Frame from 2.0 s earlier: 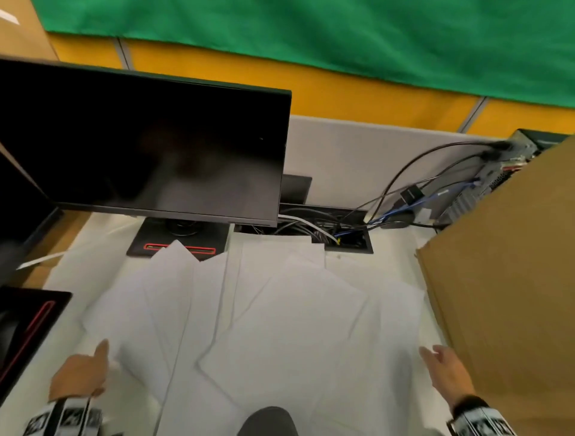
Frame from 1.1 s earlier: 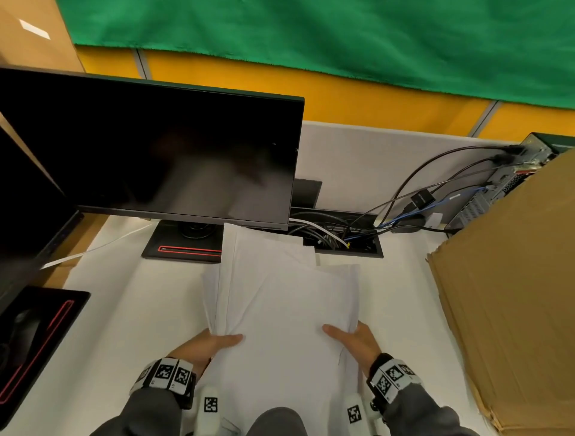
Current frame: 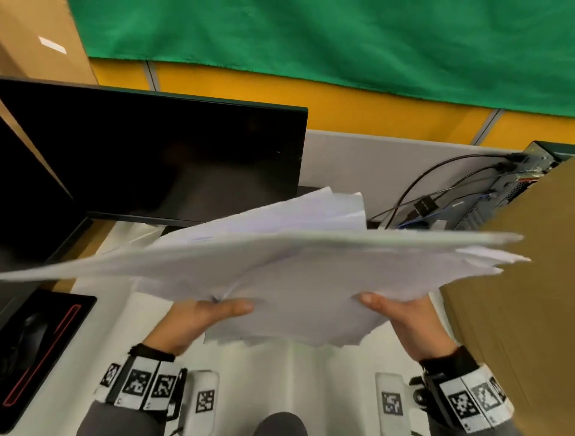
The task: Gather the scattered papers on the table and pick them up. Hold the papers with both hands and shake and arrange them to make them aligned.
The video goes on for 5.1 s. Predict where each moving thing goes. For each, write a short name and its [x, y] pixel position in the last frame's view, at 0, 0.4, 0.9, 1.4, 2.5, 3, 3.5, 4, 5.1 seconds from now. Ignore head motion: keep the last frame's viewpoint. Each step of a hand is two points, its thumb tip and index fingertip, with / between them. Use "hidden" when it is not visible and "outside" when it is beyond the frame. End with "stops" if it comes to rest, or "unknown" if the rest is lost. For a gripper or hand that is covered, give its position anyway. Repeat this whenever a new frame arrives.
stack of white papers: [292, 274] [290, 284] [288, 297] [285, 289] [281, 293] [283, 292] [295, 296] [274, 295] [278, 316]

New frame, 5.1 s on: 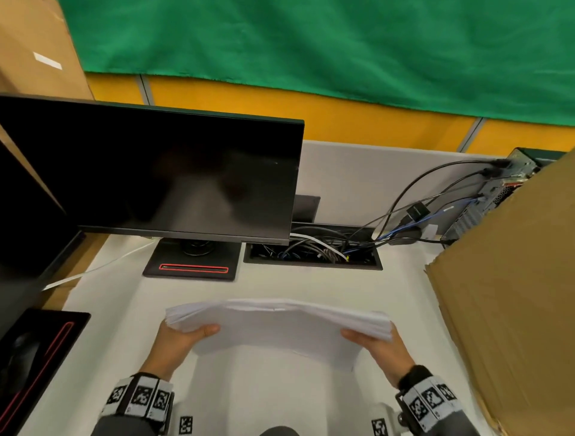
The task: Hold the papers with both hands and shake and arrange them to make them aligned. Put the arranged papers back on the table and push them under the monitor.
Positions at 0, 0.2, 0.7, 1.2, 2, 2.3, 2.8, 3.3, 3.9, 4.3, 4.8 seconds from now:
stack of white papers: [279, 325] [279, 320] [278, 317] [277, 318] [274, 320] [277, 313] [289, 248] [288, 284] [288, 296] [289, 289] [291, 292]
left hand: [219, 328]/[213, 311] [199, 298]/[197, 293] [180, 282]/[187, 290] [178, 273]/[182, 280] [235, 264]/[216, 241] [255, 281]/[271, 279] [245, 260]/[250, 245] [263, 292]/[249, 275] [261, 307]/[247, 282] [248, 261]/[221, 246] [219, 230]/[227, 259]
right hand: [344, 337]/[345, 317] [350, 306]/[355, 307] [374, 282]/[369, 306] [369, 278]/[368, 296] [368, 268]/[364, 297] [358, 259]/[353, 270] [339, 253]/[333, 241] [315, 298]/[318, 287] [316, 304]/[322, 283] [342, 266]/[341, 254] [366, 242]/[351, 257]

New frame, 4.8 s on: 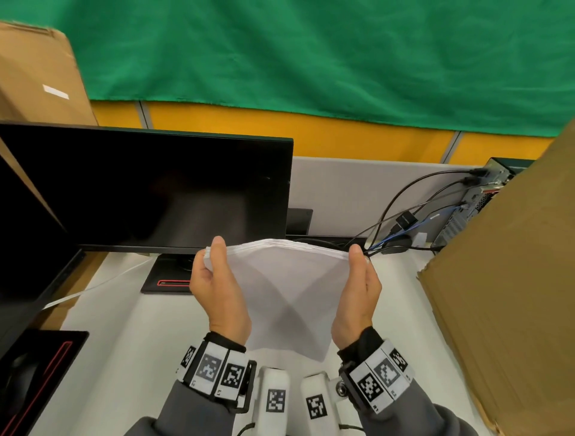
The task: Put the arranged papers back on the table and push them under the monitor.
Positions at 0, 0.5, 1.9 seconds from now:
stack of white papers: [286, 297] [286, 298] [187, 335]
left hand: [217, 240]/[224, 267] [218, 239]/[224, 247] [143, 325]/[120, 329]
right hand: [354, 247]/[340, 262] [356, 244]/[339, 257] [228, 331]/[223, 320]

